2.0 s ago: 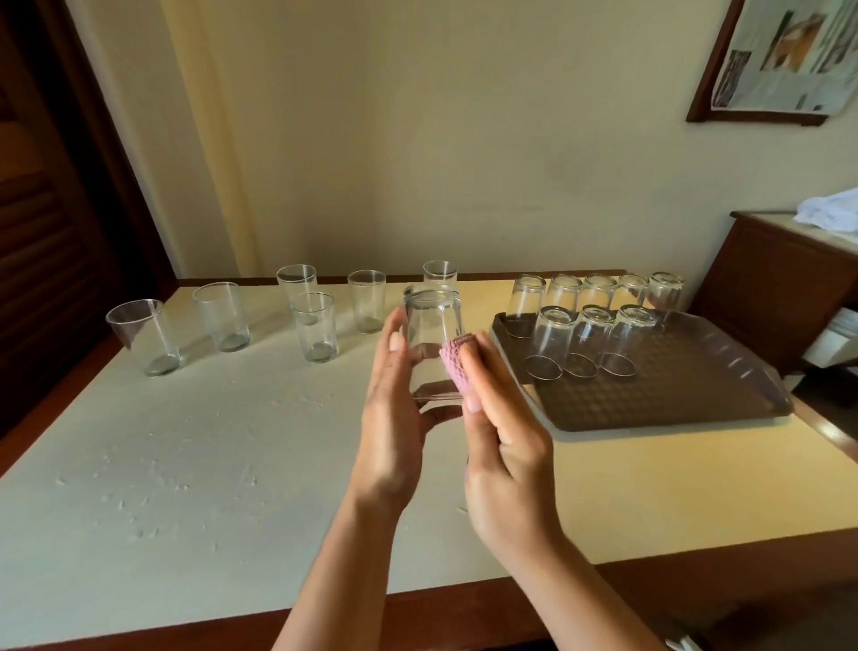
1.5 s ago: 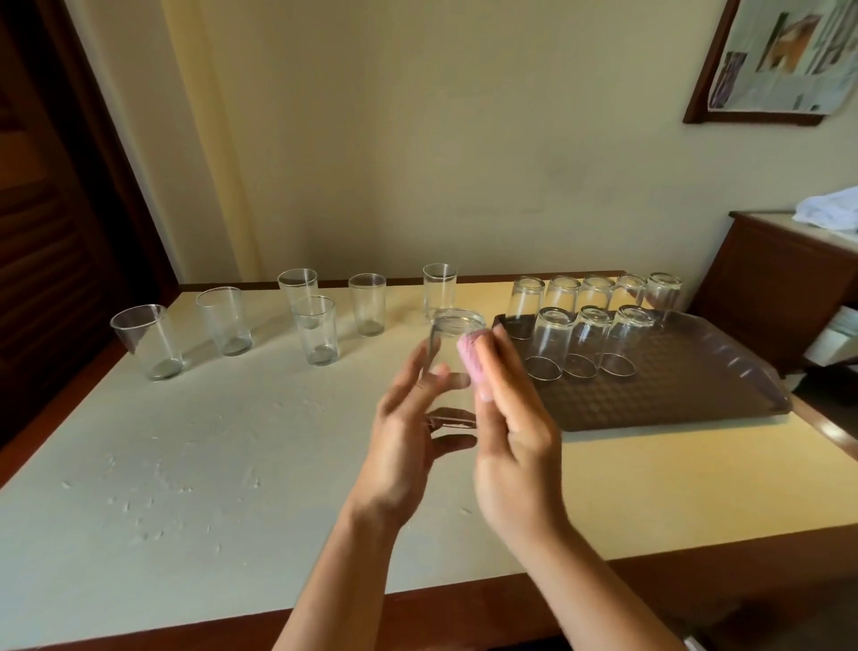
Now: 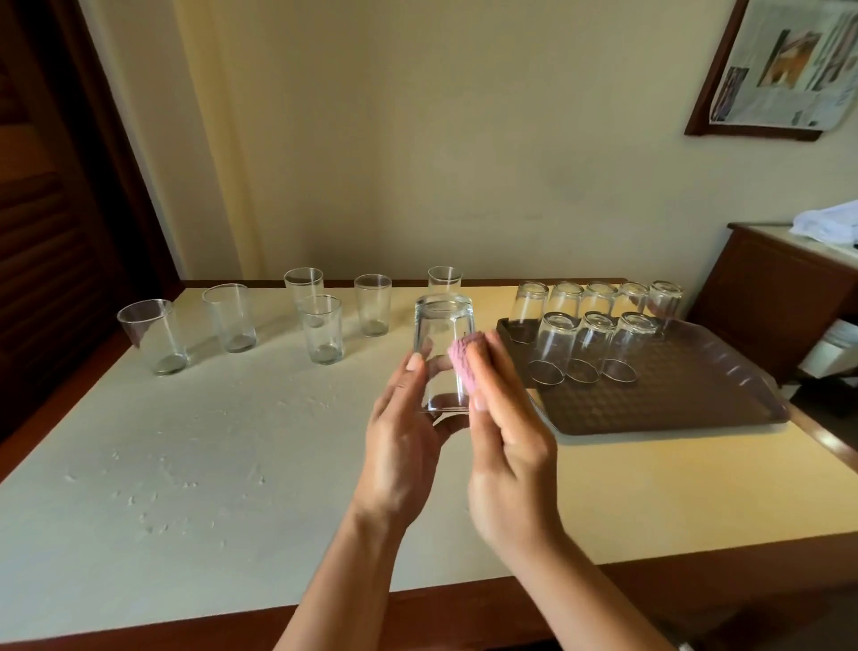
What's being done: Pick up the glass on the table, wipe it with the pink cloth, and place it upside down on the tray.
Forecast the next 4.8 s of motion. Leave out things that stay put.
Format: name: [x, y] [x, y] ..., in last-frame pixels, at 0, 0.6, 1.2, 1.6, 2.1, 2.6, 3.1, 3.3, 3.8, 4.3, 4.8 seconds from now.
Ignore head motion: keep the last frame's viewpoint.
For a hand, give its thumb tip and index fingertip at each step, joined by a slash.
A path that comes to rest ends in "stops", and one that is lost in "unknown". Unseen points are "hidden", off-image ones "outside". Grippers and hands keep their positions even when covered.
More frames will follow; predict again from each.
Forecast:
clear drinking glass: [444, 353] [447, 347] [442, 344] [442, 343] [466, 356] [469, 348] [456, 340] [477, 363] [479, 359] [470, 345] [452, 329]
pink knitted cloth: [463, 362] [477, 332] [467, 375] [467, 370] [495, 352] [496, 314] [479, 331] [499, 339] [504, 319] [494, 323] [481, 340]
left hand: [433, 361]/[457, 348] [453, 351]/[446, 318] [431, 346]/[430, 320] [433, 351]/[432, 316] [460, 363]/[480, 322] [467, 365]/[460, 313] [478, 356]/[461, 319] [459, 359]/[463, 314] [485, 375]/[461, 317] [483, 365]/[450, 310] [465, 339]/[466, 323]
right hand: [472, 401]/[472, 350] [490, 366]/[491, 318] [474, 408]/[473, 359] [474, 405]/[473, 358] [494, 393]/[502, 340] [504, 350]/[507, 301] [492, 374]/[486, 323] [508, 375]/[508, 318] [514, 357]/[516, 306] [505, 360]/[506, 310] [494, 378]/[491, 330]

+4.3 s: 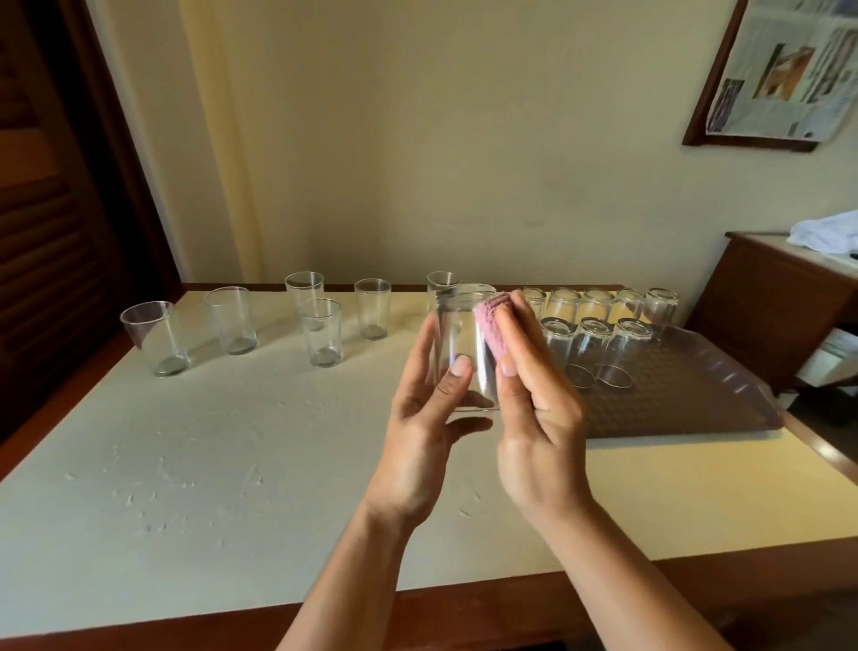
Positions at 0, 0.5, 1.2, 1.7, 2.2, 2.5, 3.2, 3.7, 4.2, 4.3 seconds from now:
clear drinking glass: [466, 346] [448, 331] [473, 350] [460, 344] [445, 340] [445, 339] [448, 355] [466, 356] [458, 344] [444, 337]
pink knitted cloth: [489, 325] [477, 342] [500, 324] [486, 324] [471, 353] [479, 319] [471, 344] [483, 321] [479, 329] [461, 353]
left hand: [478, 366]/[447, 313] [461, 341]/[463, 325] [465, 359]/[467, 321] [477, 365]/[446, 314] [448, 340]/[432, 302] [461, 352]/[463, 329] [429, 348]/[457, 322] [461, 350]/[452, 313] [460, 348]/[443, 313] [457, 339]/[434, 304]
right hand: [500, 362]/[502, 313] [489, 379]/[486, 332] [510, 355]/[514, 306] [498, 359]/[498, 310] [483, 391]/[479, 342] [494, 349]/[494, 301] [482, 376]/[482, 332] [497, 352]/[497, 308] [492, 363]/[489, 317] [474, 391]/[471, 344]

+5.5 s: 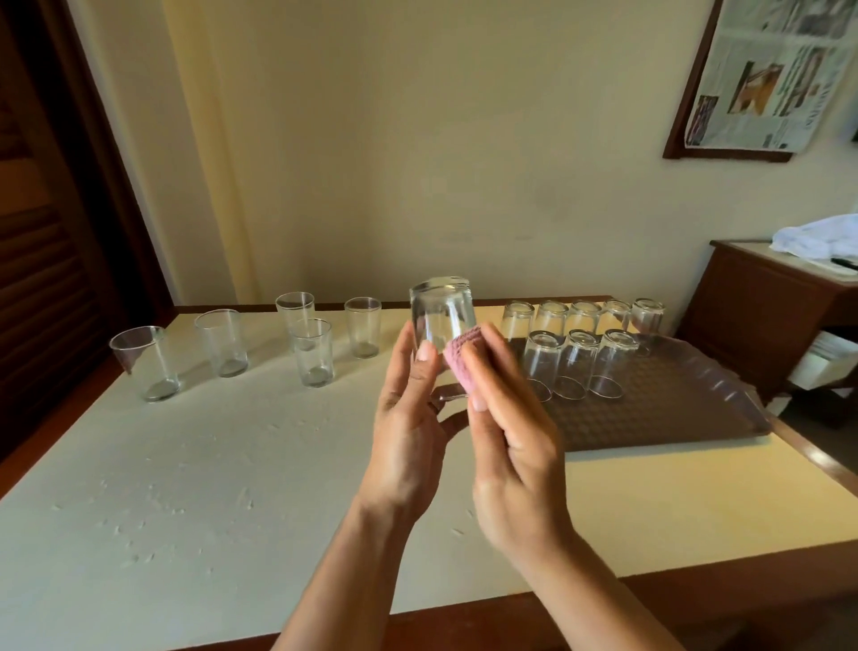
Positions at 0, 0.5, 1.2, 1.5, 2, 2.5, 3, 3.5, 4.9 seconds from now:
clear drinking glass: [444, 338] [450, 360] [442, 346] [464, 367] [449, 348] [453, 359] [473, 371] [467, 368] [459, 356]
pink knitted cloth: [461, 358] [481, 356] [460, 358] [481, 333] [463, 361] [472, 358] [492, 334] [492, 336] [477, 362]
left hand: [442, 350]/[448, 321] [475, 374]/[477, 339] [447, 362]/[440, 329] [446, 364]/[461, 333] [446, 356]/[439, 325] [457, 365]/[449, 326] [482, 383]/[455, 330] [483, 372]/[485, 343] [454, 365]/[461, 334]
right hand: [475, 394]/[473, 345] [495, 388]/[496, 340] [476, 391]/[470, 345] [493, 365]/[493, 319] [479, 395]/[472, 348] [486, 393]/[481, 347] [506, 367]/[506, 322] [509, 368]/[510, 321] [486, 397]/[483, 350]

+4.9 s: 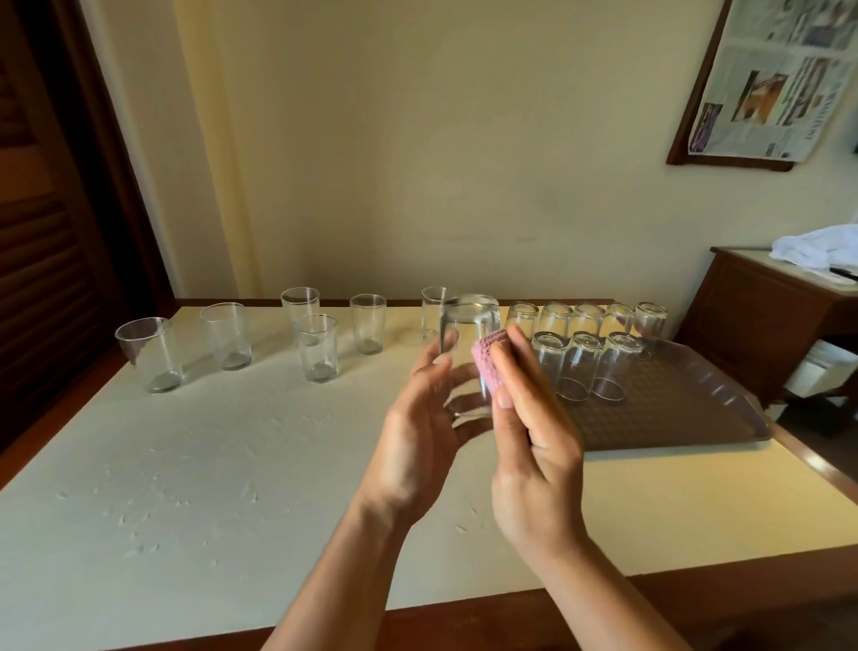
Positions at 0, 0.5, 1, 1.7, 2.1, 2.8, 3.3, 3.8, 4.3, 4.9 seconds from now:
clear drinking glass: [469, 354] [481, 374] [468, 372] [475, 412] [466, 411] [491, 416] [560, 398] [636, 391] [666, 396] [660, 373]
pink knitted cloth: [488, 360] [504, 344] [494, 338] [472, 372] [464, 393] [514, 393] [648, 416] [702, 419] [695, 430] [693, 429]
left hand: [465, 363]/[471, 333] [487, 384]/[476, 335] [485, 387]/[474, 348] [506, 442]/[474, 374] [497, 442]/[469, 374] [521, 451]/[500, 382] [591, 414]/[571, 371] [674, 407]/[634, 355] [702, 410]/[659, 350] [648, 359]/[687, 345]
right hand: [496, 395]/[494, 348] [515, 373]/[515, 328] [512, 362]/[507, 315] [498, 371]/[464, 355] [502, 398]/[463, 381] [545, 394]/[513, 377] [671, 422]/[642, 401] [715, 441]/[705, 414] [702, 453]/[698, 425] [702, 454]/[698, 428]

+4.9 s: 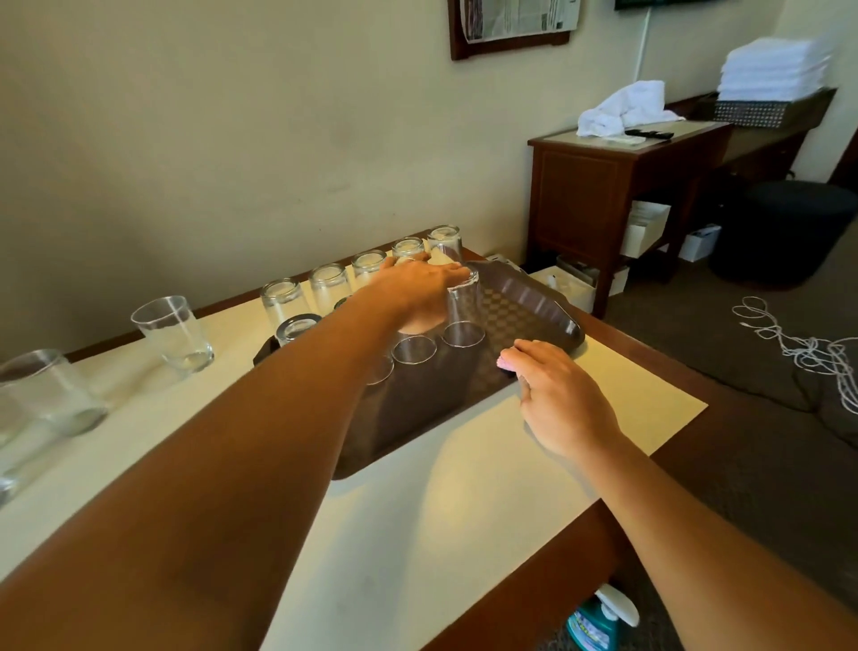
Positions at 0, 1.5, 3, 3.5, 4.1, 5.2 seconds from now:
pink knitted cloth: [505, 362] [374, 406] [73, 472] [29, 566] outside outside
left hand: [432, 302]/[472, 267] [223, 425]/[236, 366] outside outside outside outside
right hand: [522, 387]/[509, 360] [407, 411]/[366, 400] [91, 476]/[62, 457] [60, 574]/[9, 533] outside outside

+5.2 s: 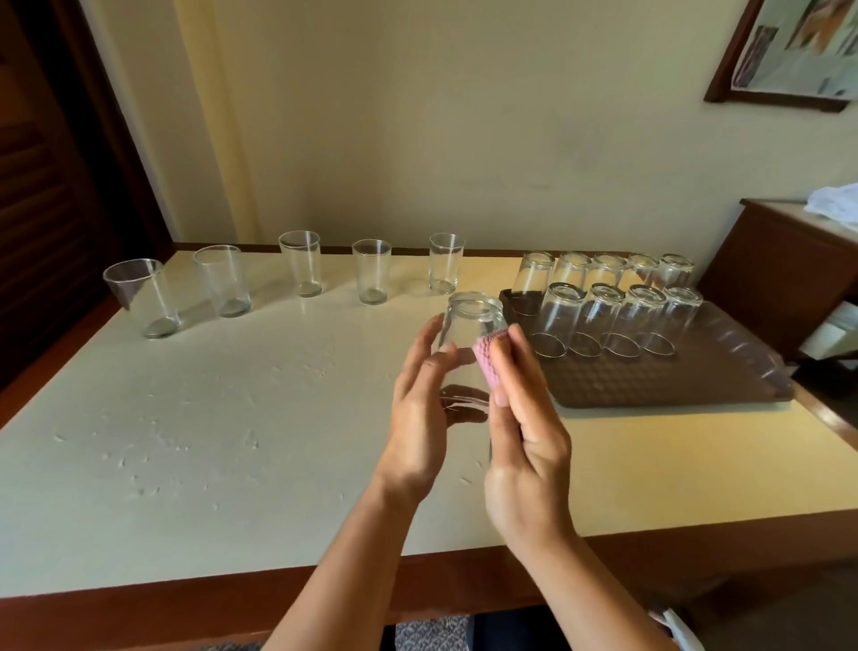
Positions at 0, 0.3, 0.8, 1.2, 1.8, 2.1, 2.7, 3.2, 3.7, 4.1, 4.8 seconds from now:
clear drinking glass: [469, 352] [465, 333] [441, 318] [449, 310] [452, 306] [469, 324] [455, 316] [464, 321] [477, 324] [477, 325] [472, 307]
pink knitted cloth: [487, 360] [491, 326] [479, 338] [474, 323] [462, 285] [475, 282] [465, 351] [477, 324] [495, 303] [500, 299] [498, 317]
left hand: [460, 347]/[467, 315] [463, 330]/[462, 301] [432, 310]/[451, 293] [434, 308]/[470, 287] [454, 301]/[464, 275] [451, 310]/[475, 281] [432, 309]/[463, 288] [466, 320]/[470, 302] [482, 331]/[486, 291] [480, 336]/[500, 308] [457, 316]/[467, 292]
right hand: [491, 391]/[491, 341] [495, 362]/[496, 313] [488, 374]/[496, 318] [483, 361]/[489, 308] [489, 327]/[482, 276] [496, 323]/[485, 274] [491, 384]/[476, 336] [500, 359]/[488, 311] [515, 342]/[509, 289] [518, 334]/[511, 283] [512, 353]/[506, 300]

